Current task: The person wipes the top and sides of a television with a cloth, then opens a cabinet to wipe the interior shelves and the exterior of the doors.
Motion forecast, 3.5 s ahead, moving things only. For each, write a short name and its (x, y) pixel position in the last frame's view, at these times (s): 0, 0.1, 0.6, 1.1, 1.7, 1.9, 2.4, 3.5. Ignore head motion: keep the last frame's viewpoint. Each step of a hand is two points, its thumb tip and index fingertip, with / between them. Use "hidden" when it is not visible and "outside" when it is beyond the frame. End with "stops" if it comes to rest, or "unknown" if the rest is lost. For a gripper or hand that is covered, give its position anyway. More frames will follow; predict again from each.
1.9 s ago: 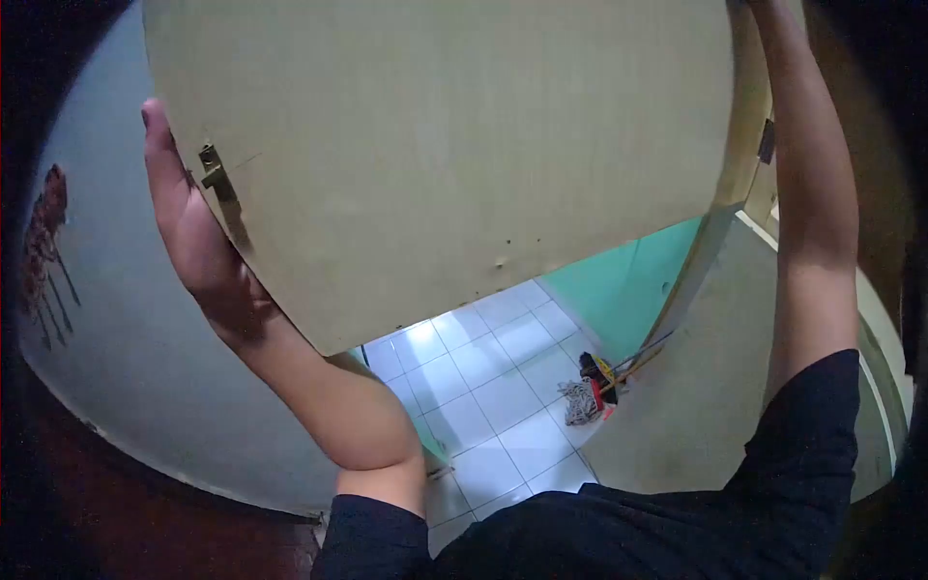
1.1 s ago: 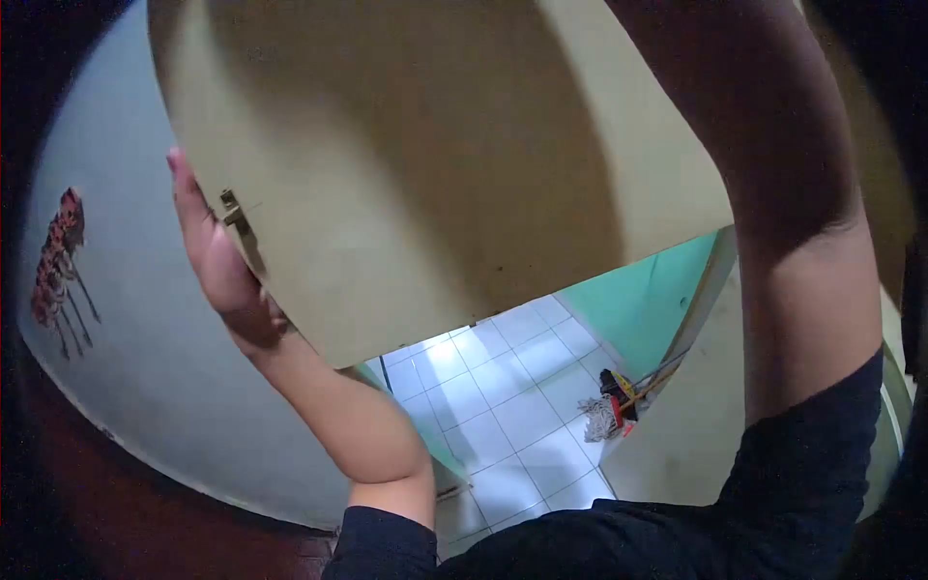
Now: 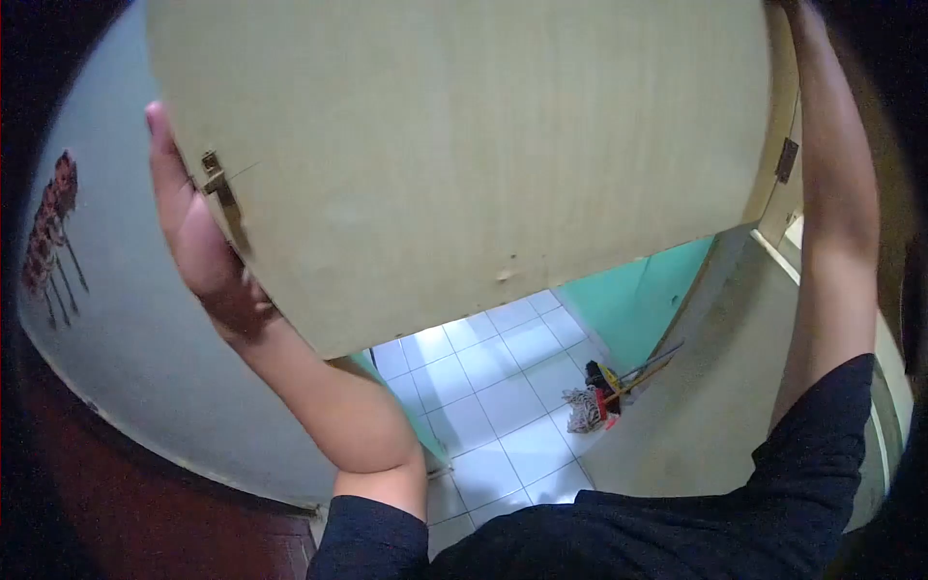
orange cleaning cloth: hidden hidden (294, 185) (715, 119) (721, 296) (718, 398) (784, 555) hidden
short beige cabinet door with metal handle and lock: (464, 138) (435, 141) (482, 92) (438, 121) (505, 93) hidden hidden hidden
left hand: (154, 138)/(207, 64) (154, 136)/(215, 58) (186, 106)/(270, 40) (195, 106)/(277, 40) unknown

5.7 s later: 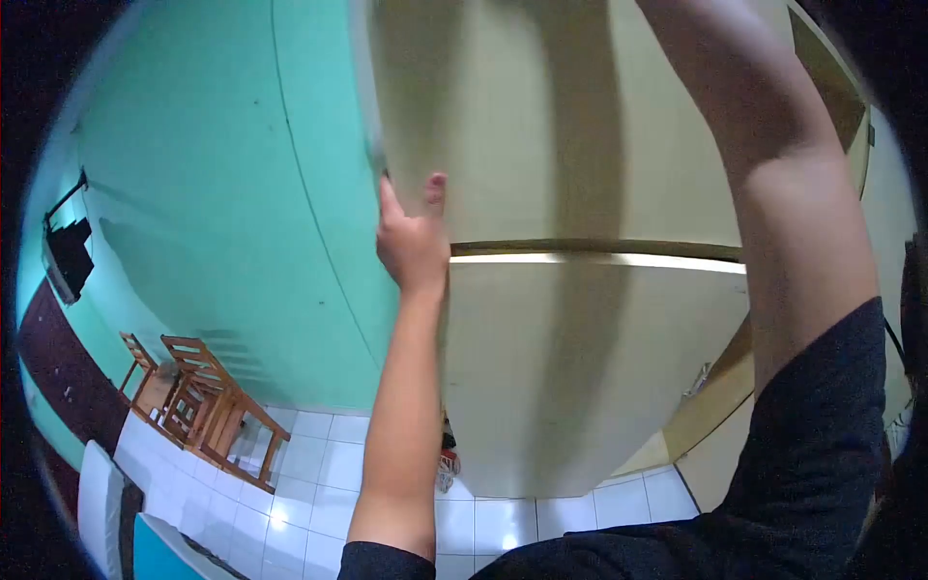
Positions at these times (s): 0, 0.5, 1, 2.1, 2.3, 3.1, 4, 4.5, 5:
orange cleaning cloth: hidden hidden outside (688, 23) (774, 54) (438, 116) (754, 185) (606, 167) (440, 193)

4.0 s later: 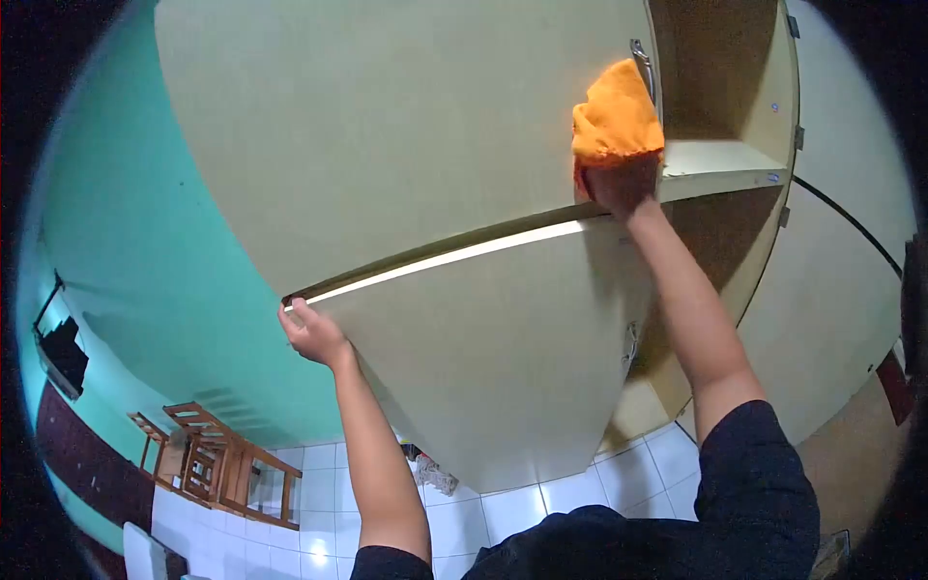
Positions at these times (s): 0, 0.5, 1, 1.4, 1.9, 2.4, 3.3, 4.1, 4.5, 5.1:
orange cleaning cloth: (619, 123) (408, 178) (277, 257) (497, 150) (589, 91) (582, 24) (563, 16) (306, 203) (459, 176) (603, 113)
right hand: (584, 144)/(583, 131) (392, 207)/(392, 152) (303, 268)/(268, 243) (508, 167)/(495, 120) (611, 82)/(590, 52) outside (509, 22)/(516, 3) (318, 235)/(288, 187) (473, 191)/(455, 140) (564, 151)/(565, 125)

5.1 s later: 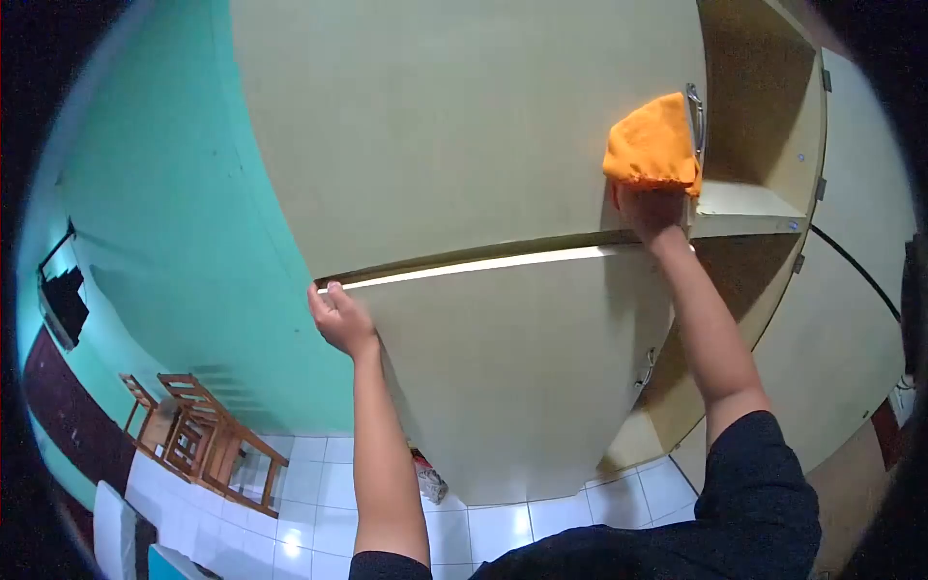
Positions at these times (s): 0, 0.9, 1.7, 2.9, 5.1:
orange cleaning cloth: (652, 148) (283, 242) (659, 166) (381, 52) hidden
right hand: (613, 178)/(617, 154) (306, 267)/(282, 231) (638, 181)/(651, 145) (399, 72)/(400, 37) (705, 32)/(702, 10)

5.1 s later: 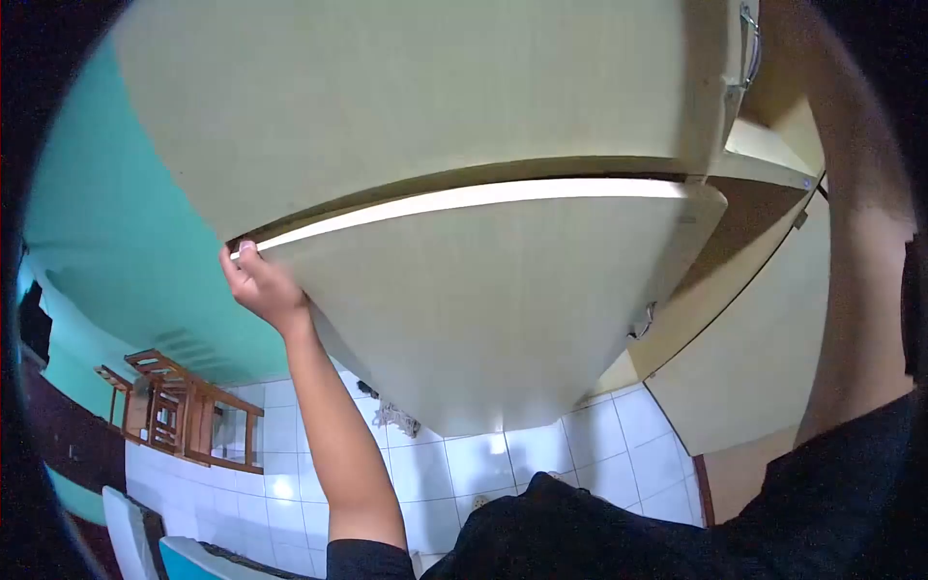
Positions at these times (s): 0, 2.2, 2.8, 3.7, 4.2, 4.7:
orange cleaning cloth: hidden hidden (679, 150) (808, 327) (860, 243) (777, 146)
short beige cabinet door with metal handle and lock: (428, 51) (428, 51) (428, 51) outside outside outside

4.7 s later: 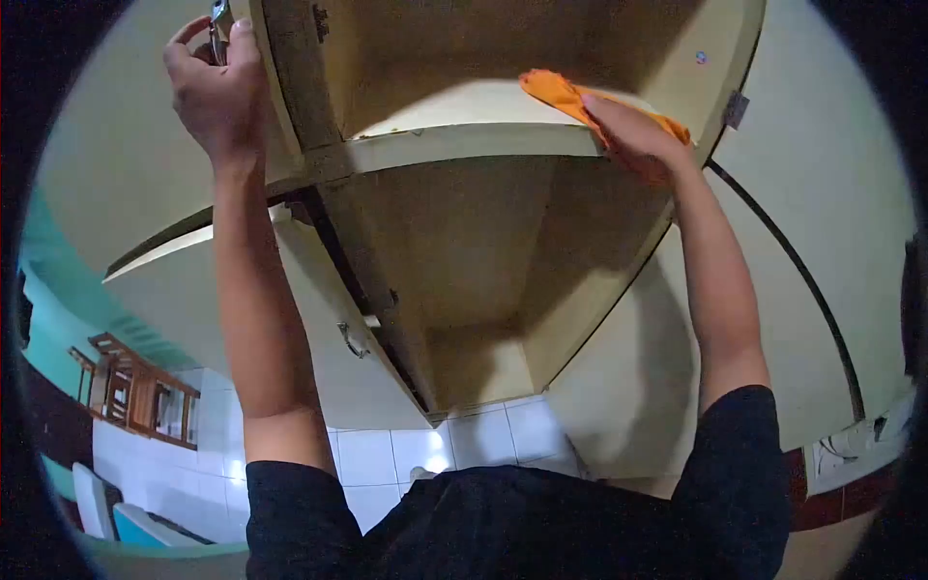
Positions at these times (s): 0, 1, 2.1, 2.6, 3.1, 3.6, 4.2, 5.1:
orange cleaning cloth: (580, 106) (465, 98) (549, 68) (409, 92) (470, 75) (413, 117) (417, 107) (442, 104)
short beige cabinet door with metal handle and lock: (130, 94) (191, 121) (175, 151) (150, 103) (152, 84) (143, 83) (134, 99) (147, 98)
left hand: (250, 21)/(212, 27) (237, 49)/(206, 21) (241, 59)/(240, 59) (232, 54)/(203, 48) (226, 73)/(188, 63) (212, 73)/(186, 55) (211, 85)/(180, 70) (201, 27)/(176, 40)
right hand: (585, 102)/(578, 104) (478, 103)/(480, 85) (535, 57)/(536, 52) (437, 91)/(434, 91) (465, 84)/(456, 80) (444, 112)/(424, 106) (443, 116)/(428, 108) (453, 109)/(440, 90)

